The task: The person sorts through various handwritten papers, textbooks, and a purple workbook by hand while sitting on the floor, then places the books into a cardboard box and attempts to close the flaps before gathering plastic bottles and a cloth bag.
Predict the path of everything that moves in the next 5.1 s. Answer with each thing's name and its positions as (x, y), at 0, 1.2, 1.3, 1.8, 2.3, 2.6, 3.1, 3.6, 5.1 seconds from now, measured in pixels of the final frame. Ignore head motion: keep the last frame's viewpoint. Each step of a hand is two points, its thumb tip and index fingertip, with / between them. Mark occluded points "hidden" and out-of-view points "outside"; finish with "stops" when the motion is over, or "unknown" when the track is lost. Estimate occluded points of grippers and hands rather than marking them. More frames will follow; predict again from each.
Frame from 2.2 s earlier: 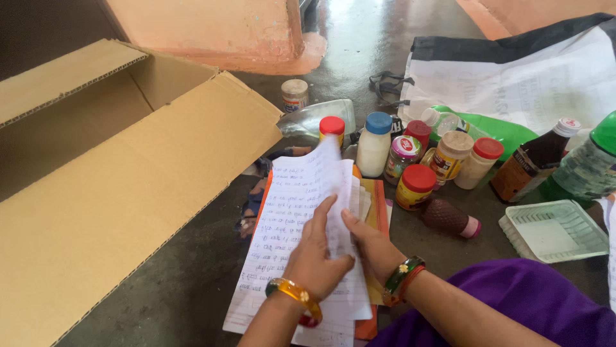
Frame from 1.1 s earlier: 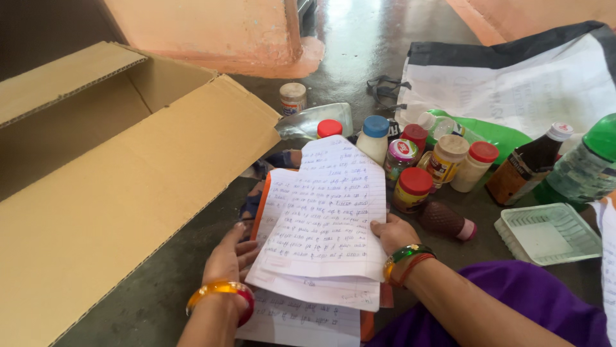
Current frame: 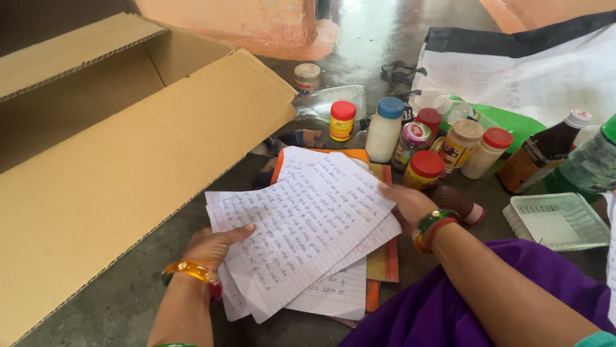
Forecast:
bunch of handwritten sheets: (306, 229) (311, 239) (314, 240) (304, 203) (330, 239) (333, 249) (340, 250) outside outside
left hand: (253, 229)/(247, 224) (259, 239)/(256, 227) (250, 239)/(251, 218) (259, 228)/(257, 217) (285, 226)/(277, 226) (300, 232)/(296, 223) (304, 237)/(277, 189) outside outside
right hand: (382, 189)/(374, 193) (383, 222)/(401, 204) (383, 214)/(402, 195) (366, 195)/(349, 233) (360, 222)/(354, 215) (352, 218)/(349, 217) (375, 216)/(380, 178) outside outside

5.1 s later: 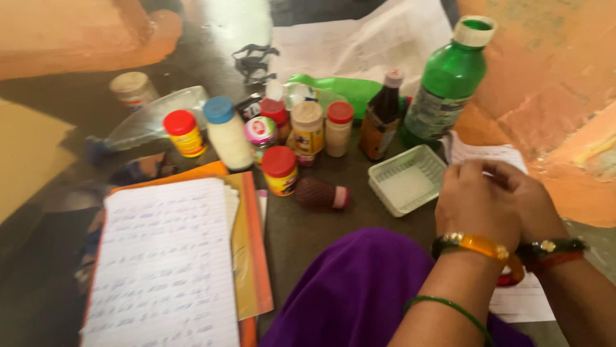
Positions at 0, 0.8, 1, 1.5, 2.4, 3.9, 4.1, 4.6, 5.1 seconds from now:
handwritten lined sheet: (164, 270) (164, 270) (164, 270) (133, 278) (170, 242) (195, 237) (342, 192) (522, 206) (507, 219)
left hand: (497, 197)/(484, 167) (181, 320)/(171, 281) (183, 315)/(172, 286) (202, 291)/(174, 281) (124, 278)/(125, 262) (144, 259)/(141, 221) (279, 214)/(260, 157) (522, 247)/(504, 214) (505, 268)/(485, 230)
right hand: (479, 178)/(471, 164) (195, 265)/(217, 239) (210, 259)/(237, 228) (182, 253)/(185, 248) (200, 246)/(197, 239) (261, 208)/(236, 188) (424, 174)/(395, 148) (590, 232)/(564, 205) (542, 257)/(542, 220)

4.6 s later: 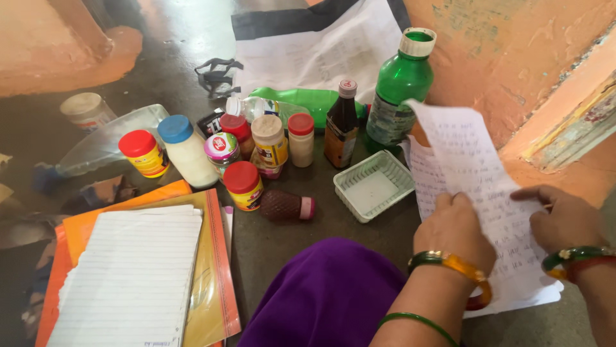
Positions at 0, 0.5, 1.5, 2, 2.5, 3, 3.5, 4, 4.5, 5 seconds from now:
handwritten lined sheet: (481, 202) (471, 215) (424, 221) stops
coverless lined notebook: (133, 280) (133, 280) (133, 280) (133, 280) (141, 290) (144, 291) (141, 291) (149, 292) (146, 289) (132, 262)
left hand: (480, 242)/(463, 211) (469, 262)/(450, 227) (171, 244)/(167, 205) (121, 309)/(102, 283) (104, 324)/(64, 294) (98, 316)/(61, 289) (86, 312)/(52, 288) (81, 326)/(87, 312) (84, 316)/(89, 288) (7, 319)/(14, 297)
right hand: (544, 221)/(520, 198) (505, 249)/(503, 214) (192, 228)/(189, 208) (151, 304)/(157, 279) (157, 303)/(160, 272) (157, 305)/(162, 269) (161, 295)/(165, 265) (171, 288)/(173, 259) (171, 290)/(174, 263) (227, 168)/(190, 189)

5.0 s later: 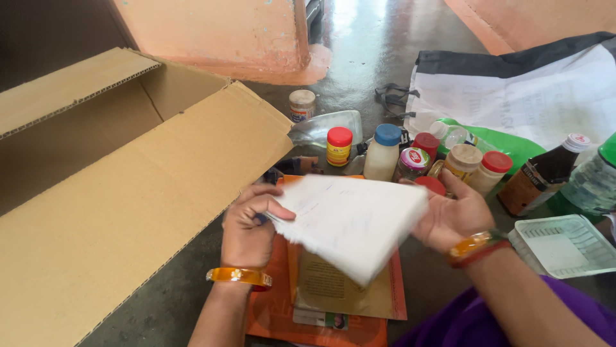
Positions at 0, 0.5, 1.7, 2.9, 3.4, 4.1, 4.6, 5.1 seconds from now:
coverless lined notebook: (348, 220) (314, 270) (332, 263) (361, 245) outside outside outside outside
left hand: (272, 227)/(290, 213) (321, 231)/(315, 243) (271, 248)/(273, 240) (322, 246)/(309, 226) (520, 205)/(504, 168) outside outside (449, 224)/(436, 199)
right hand: (448, 169)/(401, 178) (342, 264)/(342, 256) (387, 215)/(364, 222) (386, 223)/(382, 214) (613, 190)/(584, 171) outside outside (470, 201)/(454, 185)

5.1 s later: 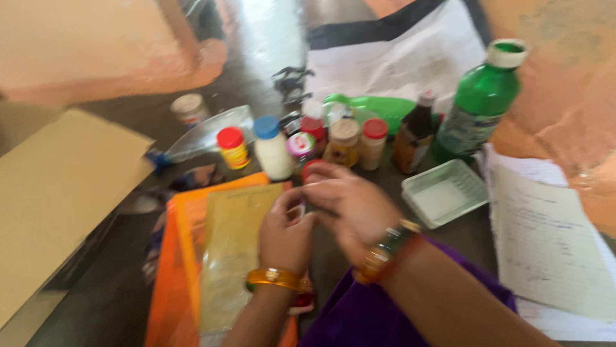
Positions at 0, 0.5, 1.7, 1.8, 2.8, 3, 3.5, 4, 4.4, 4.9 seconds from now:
Hornbill textbook: (236, 255) (256, 254) (224, 244) (217, 260) (245, 268) (241, 271) (232, 264) (228, 247) (234, 236) (250, 206)
left hand: (314, 215)/(304, 191) (215, 293)/(186, 278) (214, 248)/(225, 241) (202, 261)/(205, 243) (183, 283)/(178, 248) (173, 283)/(173, 241) (149, 292)/(166, 246) (155, 269)/(149, 248) (148, 250)/(125, 246) (178, 251)/(133, 240)
right hand: (317, 191)/(313, 175) (271, 259)/(295, 242) (234, 226)/(212, 233) (222, 243)/(195, 254) (251, 276)/(269, 246) (243, 275)/(263, 246) (233, 260)/(248, 188) (225, 254)/(227, 241) (242, 249)/(251, 215) (255, 215)/(248, 206)

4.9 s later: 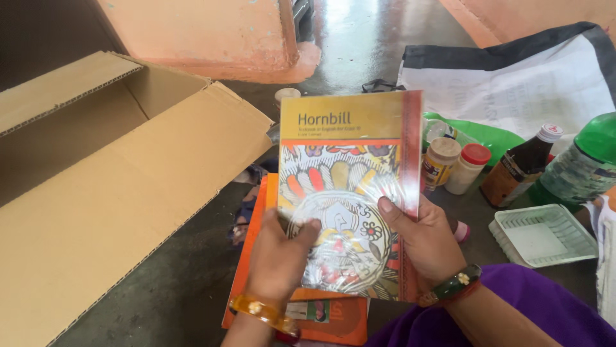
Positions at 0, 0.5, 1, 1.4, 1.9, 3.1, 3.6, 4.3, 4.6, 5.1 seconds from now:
Hornbill textbook: (348, 198) (351, 190) (311, 214) (222, 197) (134, 165) hidden hidden hidden hidden hidden
light orange covered book: (272, 193) (272, 193) (272, 193) (272, 193) (272, 193) (272, 193) (316, 245) (324, 226) (330, 234) (325, 244)
large cardboard box: (108, 173) (108, 173) (74, 182) (34, 210) (19, 220) (56, 194) (85, 195) stops
left hand: (312, 218)/(269, 201) (297, 191)/(280, 176) (144, 173)/(88, 171) (164, 205)/(159, 190) (175, 239)/(157, 215) (125, 196)/(88, 161) (301, 259)/(259, 221) (301, 247)/(302, 231) (284, 251)/(286, 242) (220, 218)/(288, 212)
right hand: (386, 203)/(374, 194) (409, 189)/(394, 167) (376, 199)/(359, 168) (298, 165)/(281, 150) (149, 150)/(140, 154) (331, 223)/(322, 216) (342, 257)/(351, 227) (343, 250)/(360, 224) (369, 220)/(363, 218) (387, 224)/(376, 219)

